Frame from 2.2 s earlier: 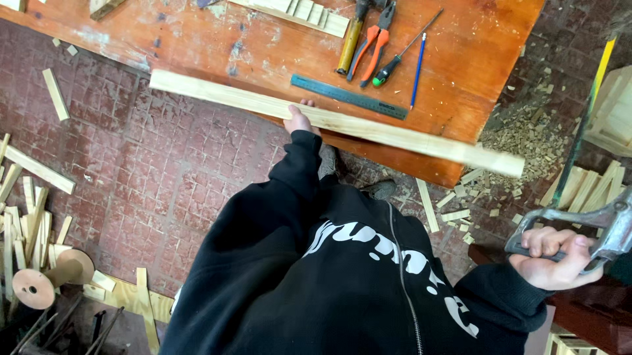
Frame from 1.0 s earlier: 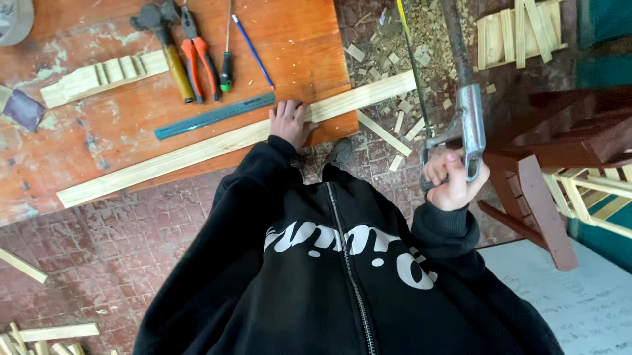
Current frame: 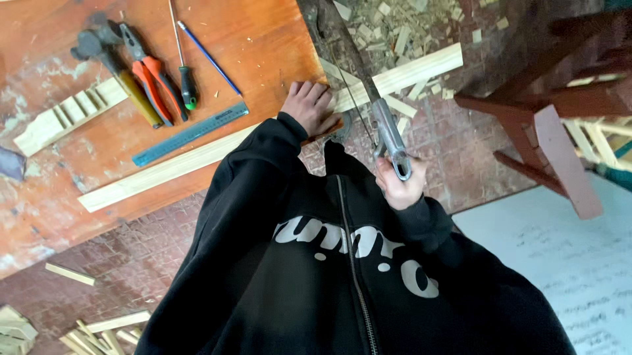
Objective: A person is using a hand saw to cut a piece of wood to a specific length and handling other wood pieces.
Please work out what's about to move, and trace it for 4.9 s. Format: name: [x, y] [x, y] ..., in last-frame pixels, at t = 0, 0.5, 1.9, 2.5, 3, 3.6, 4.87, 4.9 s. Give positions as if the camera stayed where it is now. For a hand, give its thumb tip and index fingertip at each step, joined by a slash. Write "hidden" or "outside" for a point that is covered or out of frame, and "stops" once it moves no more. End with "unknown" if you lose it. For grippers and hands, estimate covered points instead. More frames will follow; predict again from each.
metal hacksaw: [373, 97] [366, 93] [358, 87] [352, 63] [342, 52] [350, 68] stops
right hand: [381, 158]/[386, 170] [374, 161]/[378, 176] [370, 155]/[375, 176] [361, 128]/[364, 141] [349, 107]/[354, 119] [357, 136]/[359, 151] [354, 130]/[362, 143] [355, 138]/[362, 150]

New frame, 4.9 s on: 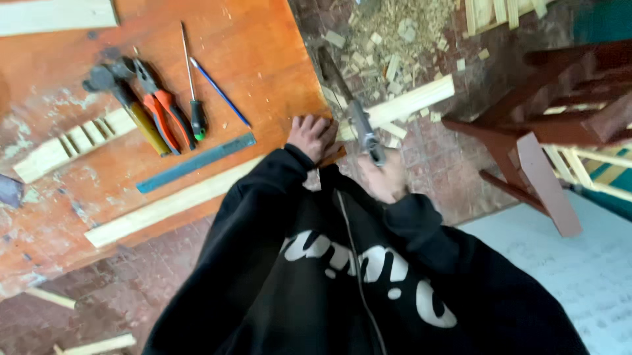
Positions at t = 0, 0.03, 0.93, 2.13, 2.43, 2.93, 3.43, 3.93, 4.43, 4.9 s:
metal hacksaw: [352, 102] [353, 101] [351, 101] [346, 85] [353, 93] [358, 104] [348, 85] [357, 101] [371, 128] [343, 103]
long wooden slat: [267, 165] [265, 161] [267, 166] [266, 159] [266, 155] [268, 165] [268, 159] [267, 161] [265, 163] [213, 189]
right hand: [358, 159]/[365, 171] [359, 166]/[365, 177] [357, 140]/[365, 154] [354, 136]/[359, 145] [366, 151]/[371, 164] [366, 158]/[371, 173] [357, 131]/[360, 142] [363, 138]/[368, 150] [382, 187]/[394, 203] [343, 141]/[358, 136]

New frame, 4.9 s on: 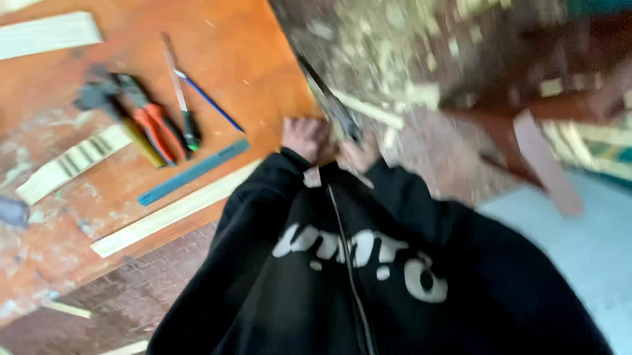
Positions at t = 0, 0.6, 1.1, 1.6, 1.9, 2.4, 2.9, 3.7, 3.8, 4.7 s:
metal hacksaw: [331, 99] [369, 113] [273, 102] [222, 79] [219, 75] [223, 85] stops
long wooden slat: [212, 194] [217, 185] [176, 197] [168, 205] stops
short wooden slat: hidden [342, 71] [342, 71] [342, 71] [342, 71] [342, 71] [342, 71] [351, 74] [353, 77] [457, 55]
left hand: [334, 136]/[326, 124] [335, 133]/[325, 119] [287, 157]/[279, 152] [254, 167]/[254, 161] [307, 152]/[311, 147] [413, 117]/[416, 111] [358, 104]/[350, 96] [336, 84]/[334, 75] [338, 85]/[336, 78] [440, 85]/[440, 78]
right hand: [334, 137]/[349, 130] [376, 170]/[380, 182] [307, 175]/[318, 169] [264, 166]/[268, 156] [281, 169]/[286, 158] [398, 138]/[402, 127] [387, 105]/[389, 104] [369, 86]/[370, 86] [370, 83]/[371, 84] [490, 28]/[499, 15]

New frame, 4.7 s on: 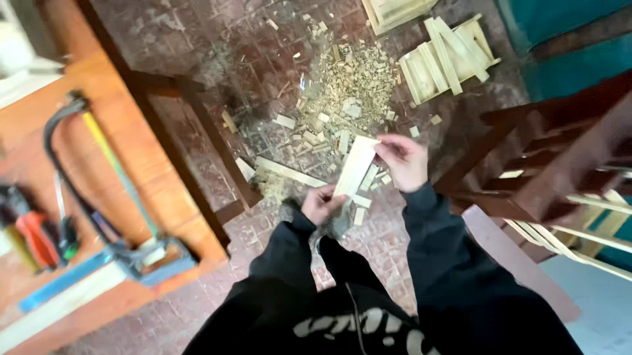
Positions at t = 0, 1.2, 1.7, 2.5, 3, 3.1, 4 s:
short wooden slat: [355, 168] [63, 313] [14, 306] outside outside outside outside
left hand: [346, 194]/[347, 187] outside/[9, 342] outside outside outside outside outside
right hand: [372, 146]/[378, 135] [71, 298]/[66, 278] [9, 279]/[9, 263] outside outside outside [37, 327]/[60, 324]

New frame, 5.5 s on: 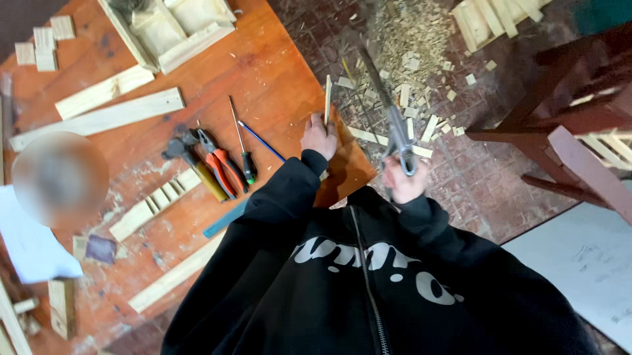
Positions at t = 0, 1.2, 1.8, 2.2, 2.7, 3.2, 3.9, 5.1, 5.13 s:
metal hacksaw: [388, 106] [368, 105] [367, 107] [360, 96] [351, 92] [355, 90] [351, 86] [352, 101] [351, 99]
short wooden slat: [327, 116] [341, 131] [343, 127] [338, 128] [335, 125] [336, 123] [337, 126] [321, 130] [322, 132]
left hand: [330, 123]/[324, 116] [349, 113]/[346, 135] [344, 118]/[351, 126] [344, 120]/[340, 132] [339, 115]/[339, 132] [344, 118]/[339, 135] [350, 165]/[355, 167] [349, 159]/[347, 175] [349, 160]/[347, 177]
right hand: [386, 156]/[389, 165] [369, 159]/[375, 173] [362, 163]/[373, 176] [358, 150]/[366, 162] [352, 150]/[361, 158] [354, 148]/[361, 155] [350, 139]/[357, 149] [353, 163]/[358, 166] [354, 161]/[359, 166]

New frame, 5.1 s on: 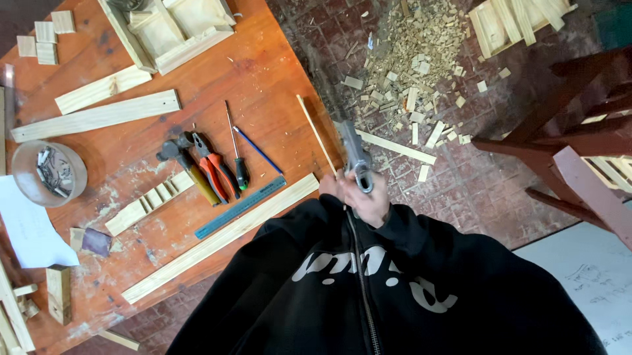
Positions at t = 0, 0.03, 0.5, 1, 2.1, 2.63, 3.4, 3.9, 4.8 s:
metal hacksaw: [343, 120] [342, 118] [348, 121] [348, 122] [332, 76] [335, 80] [327, 62] [327, 78] [376, 79]
short wooden slat: [318, 136] [319, 138] [328, 133] [326, 133] [323, 114] [324, 115] [321, 108] [320, 116] [271, 114]
left hand: [344, 168]/[342, 184] [344, 169]/[341, 185] [349, 169]/[344, 182] [344, 167]/[340, 181] [339, 155]/[336, 163] [339, 153]/[337, 161] [341, 155]/[340, 161] [339, 158]/[339, 162] [302, 148]/[303, 153]
right hand: [341, 182]/[345, 186] [342, 180]/[346, 185] [344, 177]/[350, 192] [349, 182]/[355, 197] [328, 138]/[332, 151] [333, 133]/[335, 137] [321, 123]/[326, 131] [323, 129]/[325, 135] [373, 146]/[375, 149]

